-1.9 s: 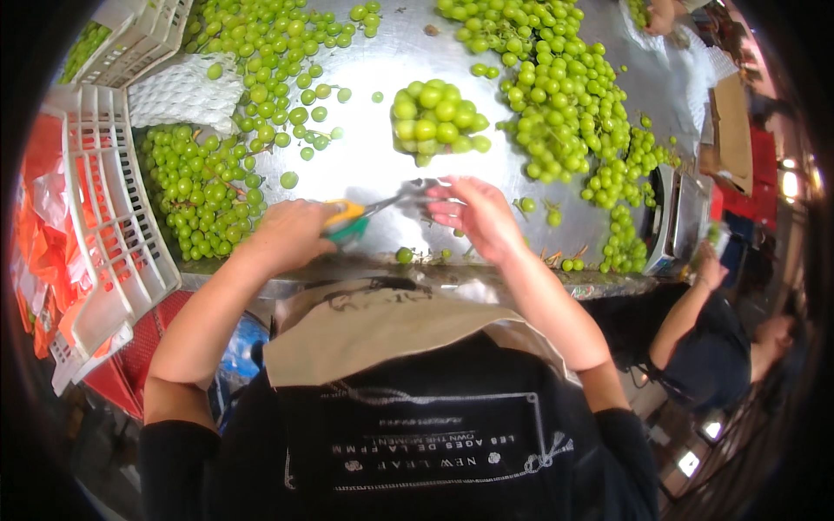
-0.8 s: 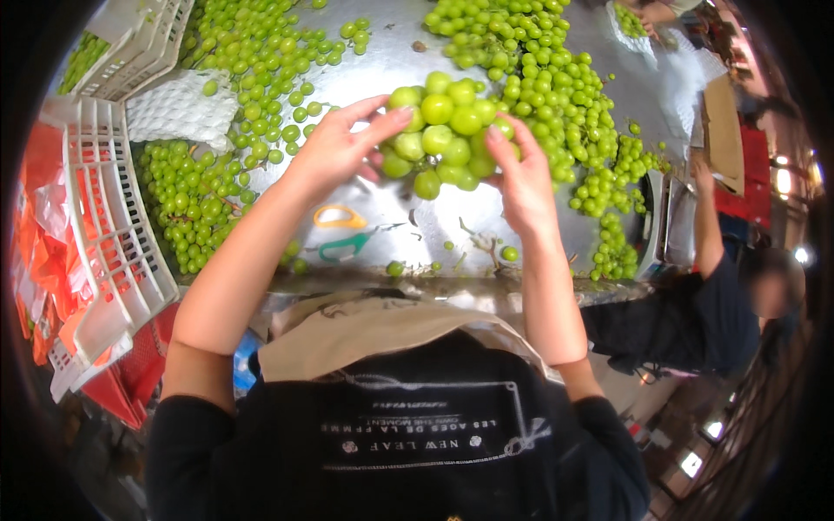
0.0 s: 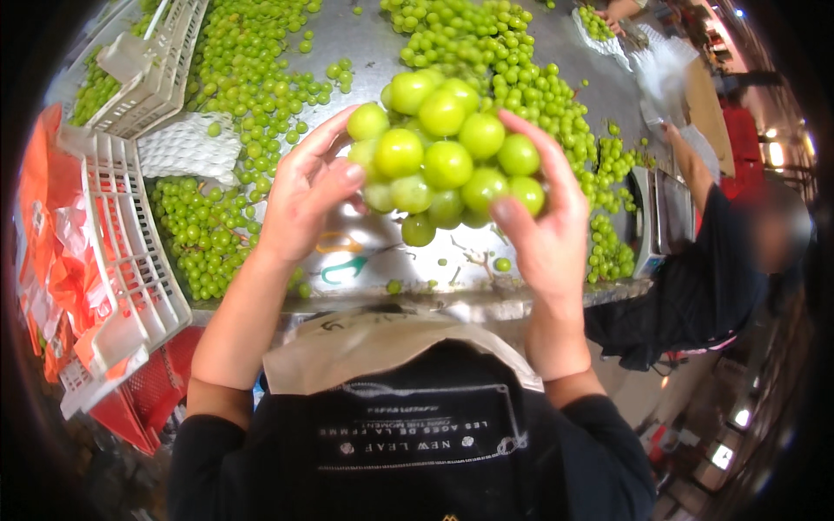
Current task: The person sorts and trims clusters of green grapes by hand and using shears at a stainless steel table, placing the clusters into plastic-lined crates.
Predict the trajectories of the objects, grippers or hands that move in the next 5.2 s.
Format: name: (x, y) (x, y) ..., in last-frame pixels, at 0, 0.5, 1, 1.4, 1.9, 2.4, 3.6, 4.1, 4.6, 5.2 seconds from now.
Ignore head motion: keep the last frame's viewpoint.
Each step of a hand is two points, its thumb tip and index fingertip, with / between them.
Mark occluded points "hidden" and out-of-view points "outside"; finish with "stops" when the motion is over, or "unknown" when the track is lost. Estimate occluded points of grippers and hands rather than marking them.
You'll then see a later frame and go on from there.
bunch of green grapes: (444, 152) (474, 172) (463, 178) (446, 181) (425, 166) (492, 185) (591, 95) hidden hidden hidden
orange plastic liner: (60, 254) (60, 254) (60, 254) (60, 254) (60, 254) (60, 254) (60, 254) (43, 288) (109, 228) (74, 274)
left hand: (352, 158)/(362, 110) (400, 186)/(408, 204) (434, 177)/(453, 136) (396, 137)/(404, 108) (373, 109)/(422, 116) (394, 163)/(416, 128) (359, 238)/(346, 223) (79, 307)/(44, 296) (95, 350)/(97, 352) (48, 352)/(46, 342)
right hand: (478, 199)/(509, 120) (541, 167)/(473, 136) (532, 167)/(464, 130) (529, 161)/(449, 132) (509, 159)/(443, 140) (542, 178)/(497, 147) (589, 102)/(595, 92) (531, 111)/(531, 78) unknown

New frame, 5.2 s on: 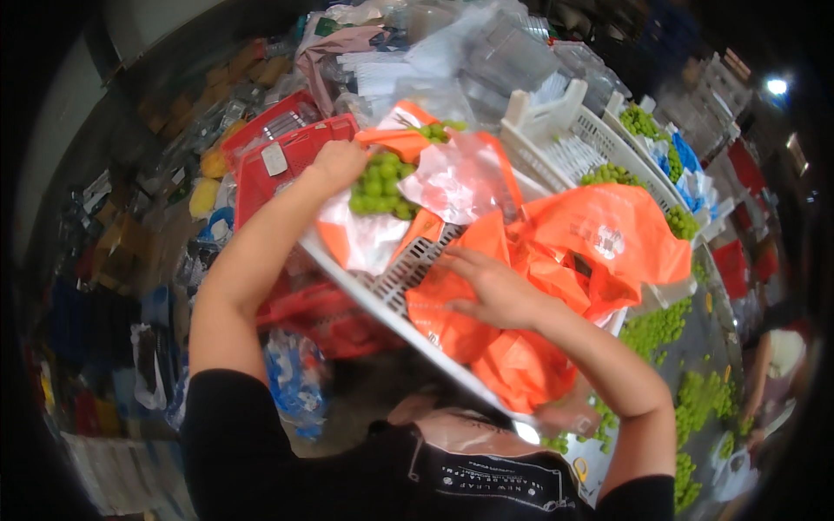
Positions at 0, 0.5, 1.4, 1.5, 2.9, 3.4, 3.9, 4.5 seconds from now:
green and yellow shears: (581, 473) (581, 473) (581, 473) (581, 473) (582, 475) (601, 484) (593, 468) (593, 468)
large bunch of green grapes: (383, 184) (452, 194) (696, 409) (692, 415) (634, 460) (634, 460) (640, 461) (627, 458)
orange plastic liner: (508, 260) (533, 280) (563, 289) stops
left hand: (353, 164)/(359, 156) (454, 140)/(429, 135) (733, 370)/(729, 356) (724, 380)/(720, 366) (568, 475)/(579, 465) (587, 491)/(592, 482) (615, 490)/(630, 481) (604, 478)/(610, 477)
right hand: (455, 304)/(442, 262) (451, 322)/(454, 290) (619, 479)/(631, 467) (612, 483)/(625, 472) (640, 475)/(642, 470) (641, 479)/(650, 477) (625, 489)/(626, 487) (613, 481)/(610, 478)

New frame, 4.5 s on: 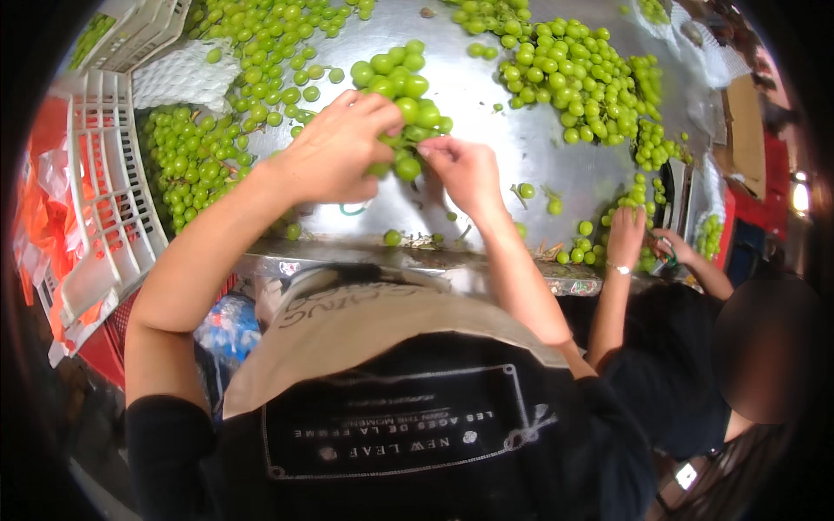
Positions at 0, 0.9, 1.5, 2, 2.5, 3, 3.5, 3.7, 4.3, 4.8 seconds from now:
green and yellow shears: (353, 207) (354, 180) (356, 192) (357, 186) (378, 187) (386, 180) (390, 179) (394, 182) (349, 205) (339, 178)
left hand: (365, 175)/(379, 163) (332, 200)/(334, 178) (344, 209)/(353, 192) (339, 201)/(351, 185) (385, 184)/(391, 185) (396, 180)/(399, 179) (396, 180)/(402, 179) (400, 176)/(406, 180) (352, 219)/(360, 194) (362, 179)/(368, 173)
right hand: (425, 151)/(423, 148) (445, 151)/(455, 141) (448, 154)/(449, 161) (448, 155)/(448, 164) (442, 160)/(443, 167) (439, 161)/(441, 172) (392, 178)/(384, 195) (375, 172)/(375, 189) (428, 172)/(444, 159) (426, 93)/(423, 66)

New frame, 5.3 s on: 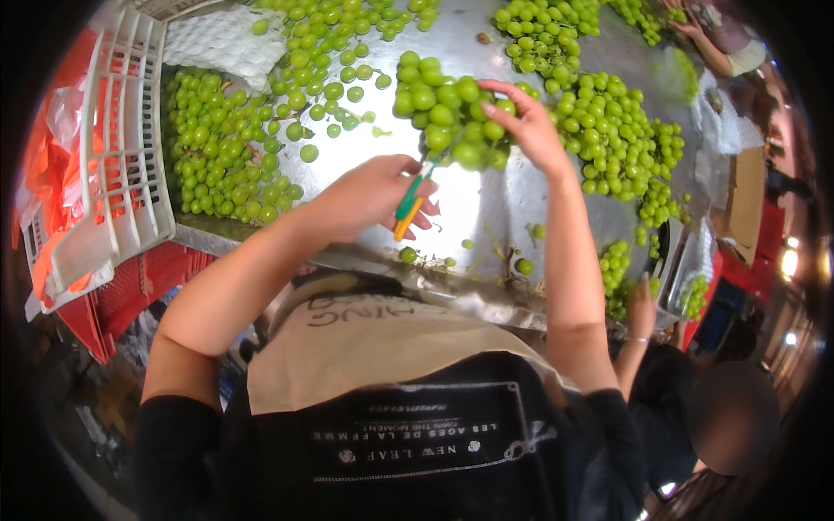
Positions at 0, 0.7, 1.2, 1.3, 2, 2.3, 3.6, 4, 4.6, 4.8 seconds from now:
green and yellow shears: (413, 198) (436, 178) (376, 209) (376, 209) (345, 202) stops
large bunch of green grapes: (452, 112) (448, 117) (465, 140) (474, 141) (532, 165) (566, 182) (532, 159) (539, 155) (571, 170) (573, 173)
left hand: (436, 177)/(430, 183) (445, 159)/(438, 165) (370, 222)/(369, 201) (370, 217)/(370, 193) (478, 258)/(521, 215) (496, 226)/(484, 139) (493, 213)/(488, 117) (497, 257)/(529, 83) (513, 242)/(504, 184) (510, 248)/(503, 160)
right hand: (483, 107)/(480, 87) (467, 126)/(471, 93) (502, 146)/(507, 107) (528, 140)/(537, 112) (582, 169)/(544, 137) (628, 181)/(595, 123) (582, 238)/(593, 135) (614, 185)/(566, 123) (614, 180)/(594, 127) (623, 188)/(596, 129)

